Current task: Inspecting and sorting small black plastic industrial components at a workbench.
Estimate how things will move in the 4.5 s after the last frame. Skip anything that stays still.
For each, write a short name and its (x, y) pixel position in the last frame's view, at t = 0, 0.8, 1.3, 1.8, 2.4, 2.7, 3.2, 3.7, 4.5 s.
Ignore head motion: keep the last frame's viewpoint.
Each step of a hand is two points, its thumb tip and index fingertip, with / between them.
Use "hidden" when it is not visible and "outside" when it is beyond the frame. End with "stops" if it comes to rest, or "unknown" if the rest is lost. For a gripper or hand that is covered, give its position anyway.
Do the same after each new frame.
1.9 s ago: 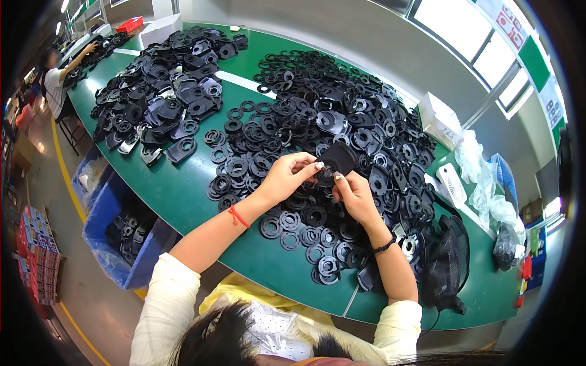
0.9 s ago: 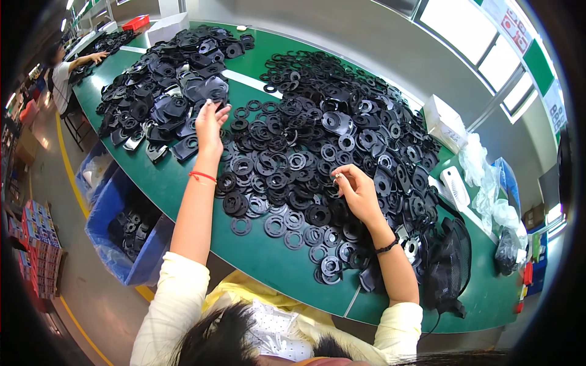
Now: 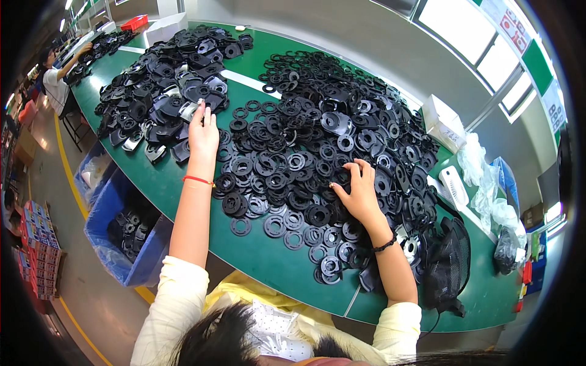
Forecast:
black plastic plate with round hole: hidden hidden hidden (353, 199) (348, 203) (354, 197) (323, 192) (315, 183) (313, 171)
black plastic ring: hidden hidden hidden hidden hidden hidden (353, 170) (317, 181) (315, 162)
left hand: (198, 105)/(201, 100) (324, 199)/(332, 189) (328, 212)/(334, 205) unknown
right hand: (336, 185)/(347, 165) (336, 183)/(341, 174) (360, 168)/(358, 162) (350, 197)/(354, 184) (342, 202)/(352, 201) (348, 189)/(354, 194) (361, 161)/(355, 157) (331, 190)/(326, 180) (343, 183)/(352, 160)

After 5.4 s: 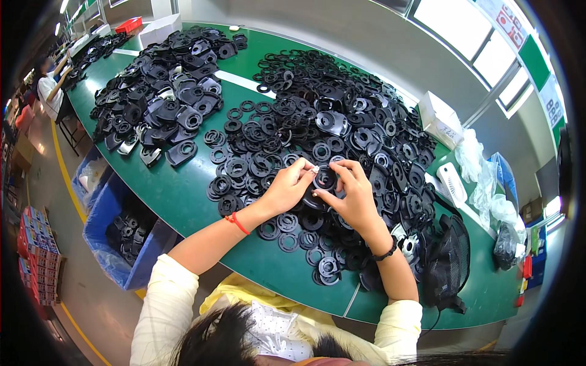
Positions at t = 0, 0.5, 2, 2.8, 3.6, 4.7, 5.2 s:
black plastic plate with round hole: (318, 192) (318, 202) (326, 179) (327, 169) (183, 110) hidden hidden
black plastic ring: (325, 178) (325, 195) (322, 195) (317, 175) hidden hidden hidden
black plastic plate with round hole: hidden hidden hidden hidden hidden (320, 181) (299, 157)
left hand: (314, 170)/(315, 172) (319, 181)/(318, 183) (319, 180)/(317, 161) (309, 165)/(310, 168) (185, 106)/(183, 108) (318, 190)/(321, 174) (300, 158)/(297, 147)
right hand: (321, 191)/(333, 165) (329, 180)/(331, 178) (329, 182)/(326, 192) (322, 184)/(320, 183) (370, 176)/(384, 159) (340, 169)/(337, 155) (331, 190)/(334, 176)

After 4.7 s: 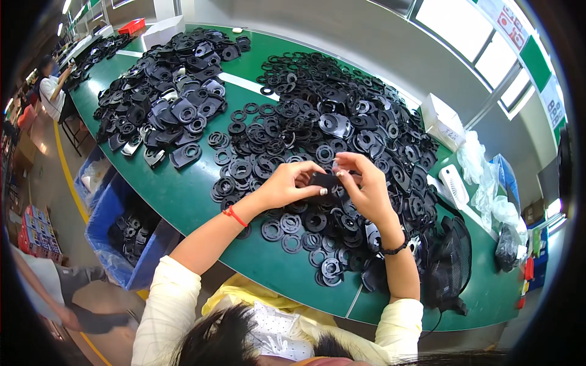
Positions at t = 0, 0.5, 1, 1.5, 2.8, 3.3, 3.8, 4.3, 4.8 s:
black plastic plate with round hole: (323, 183) (303, 159) (309, 170) (303, 162) (307, 171) (306, 172) (311, 179) (313, 175) (316, 195)
black plastic ring: hidden hidden hidden hidden (330, 171) (317, 173) (317, 179) (318, 167) (324, 183)
left hand: (321, 192)/(324, 176) (303, 160)/(300, 149) (313, 173)/(307, 160) (310, 162)/(301, 154) (316, 171)/(318, 159) (309, 161)/(313, 164) (309, 169)/(307, 174) (312, 165)/(312, 152) (316, 175)/(319, 180)
right hand: (343, 171)/(340, 157) (334, 192)/(337, 178) (331, 183)/(330, 167) (340, 188)/(348, 181) (342, 168)/(345, 169) (322, 188)/(325, 179) (316, 197)/(319, 160) (323, 184)/(331, 159) (318, 192)/(325, 163)

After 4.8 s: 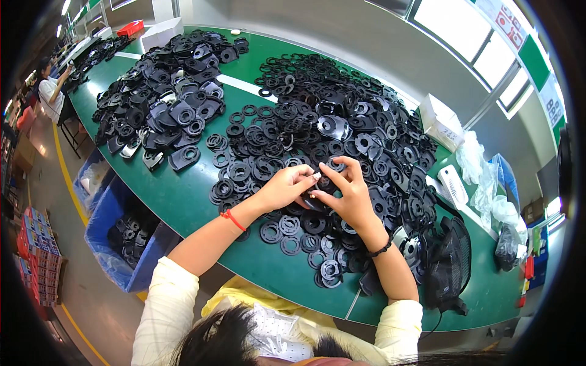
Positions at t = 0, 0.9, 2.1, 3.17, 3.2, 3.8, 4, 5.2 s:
black plastic plate with round hole: (315, 197) (316, 203) (328, 179) (340, 167) (341, 165) (337, 170) (336, 169) hidden
black plastic ring: (323, 185) (323, 195) (325, 194) (330, 178) (330, 177) (327, 175) (327, 172) hidden
left hand: (315, 177)/(318, 181) (317, 183)/(316, 186) (318, 182)/(316, 171) (321, 171)/(321, 171) (320, 169)/(320, 169) (319, 163)/(321, 170) (319, 161)/(322, 169) (288, 156)/(293, 149)
right hand: (317, 194)/(324, 165) (329, 179)/(327, 178) (326, 180)/(324, 194) (339, 170)/(330, 174) (338, 170)/(329, 172) (333, 174)/(328, 178) (333, 179)/(329, 188) (356, 169)/(358, 154)

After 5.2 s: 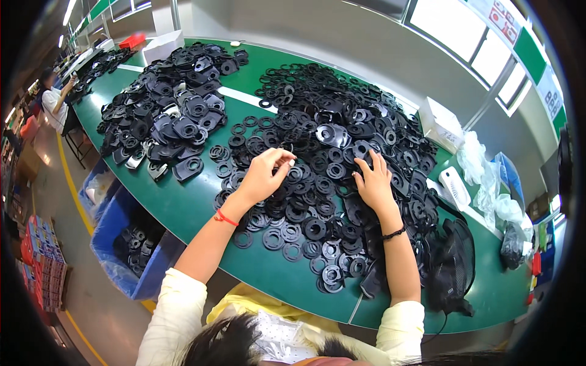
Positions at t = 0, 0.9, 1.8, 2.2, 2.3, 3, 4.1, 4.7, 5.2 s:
black plastic plate with round hole: hidden (298, 175) (298, 162) (301, 175) (305, 181) (313, 195) (313, 191) (312, 196) (313, 208)
black plastic ring: hidden hidden hidden hidden hidden (343, 179) (317, 180) (316, 184) (319, 201)
left hand: (288, 165)/(293, 158) (302, 177)/(304, 170) (281, 152)/(286, 157) (289, 161)/(295, 163) (295, 164)/(302, 166) (309, 183)/(310, 180) (309, 180)/(306, 172) (304, 179)/(304, 175) (311, 190)/(314, 185)
right hand: (357, 175)/(358, 160) (361, 163)/(361, 156) (330, 180)/(330, 176) (326, 186)/(331, 179) (325, 187)/(329, 179) (344, 170)/(342, 161) (317, 196)/(324, 167) (315, 197)/(324, 172) (325, 188)/(328, 187)

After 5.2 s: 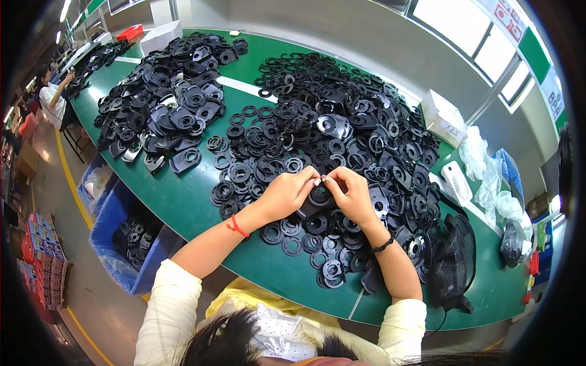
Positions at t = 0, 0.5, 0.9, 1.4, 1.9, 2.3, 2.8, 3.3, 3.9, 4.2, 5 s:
black plastic plate with round hole: (314, 201) (321, 162) (322, 179) (323, 182) (326, 175) (332, 163) (328, 187) (320, 194) (325, 179) (324, 186) (322, 195)
black plastic ring: (320, 194) (330, 167) (323, 192) (322, 196) (323, 189) (323, 174) hidden hidden hidden hidden hidden
left hand: (313, 182)/(316, 178) (305, 160)/(310, 157) (319, 181)/(323, 161) (317, 180)/(316, 166) (314, 172)/(315, 155) (313, 170)/(311, 166) (313, 178)/(313, 176) (313, 180)/(311, 179) (315, 174)/(312, 171) (318, 184)/(315, 179) (321, 193)/(317, 185)
right hand: (327, 180)/(329, 180) (342, 165)/(339, 168) (329, 179)/(324, 195) (326, 182)/(322, 198) (330, 176)/(323, 191) (330, 176)/(330, 162) (327, 180)/(330, 175) (325, 183)/(329, 179) (338, 169)/(340, 161) (336, 173)/(334, 162) (333, 184)/(333, 175)

